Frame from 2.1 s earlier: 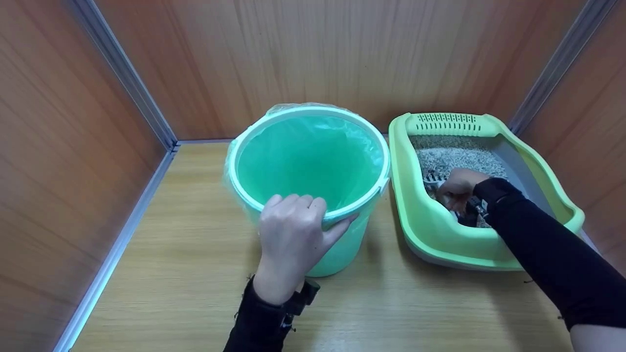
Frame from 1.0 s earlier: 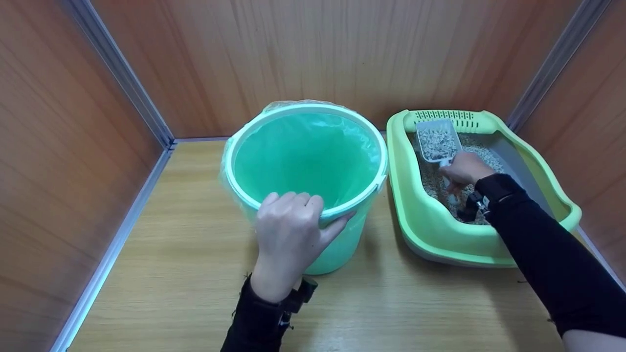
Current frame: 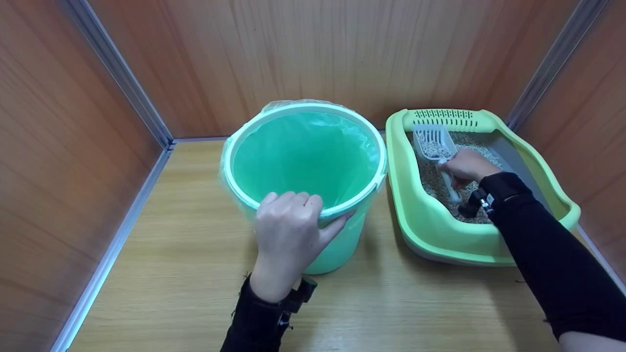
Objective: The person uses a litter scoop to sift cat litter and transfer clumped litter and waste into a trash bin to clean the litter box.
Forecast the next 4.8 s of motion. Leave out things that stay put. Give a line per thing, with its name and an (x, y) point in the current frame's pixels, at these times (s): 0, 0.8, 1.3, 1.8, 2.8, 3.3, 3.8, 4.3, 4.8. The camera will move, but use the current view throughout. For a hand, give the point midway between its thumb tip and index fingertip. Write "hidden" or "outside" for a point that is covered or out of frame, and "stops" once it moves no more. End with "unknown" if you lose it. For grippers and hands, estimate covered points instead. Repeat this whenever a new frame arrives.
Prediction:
right hand: (440, 173) (446, 165) (449, 166) (455, 171) (453, 168) (451, 169) stops

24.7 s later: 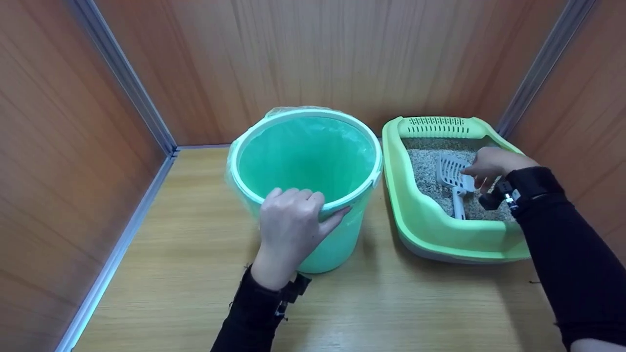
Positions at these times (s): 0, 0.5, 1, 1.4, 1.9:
green trash bin with plastic liner: (305, 181) (290, 175) (281, 171) stops
left hand: (326, 215) (308, 205) (310, 186) (403, 187) unknown
right hand: (463, 178) (496, 173) (526, 196) (552, 197) unknown

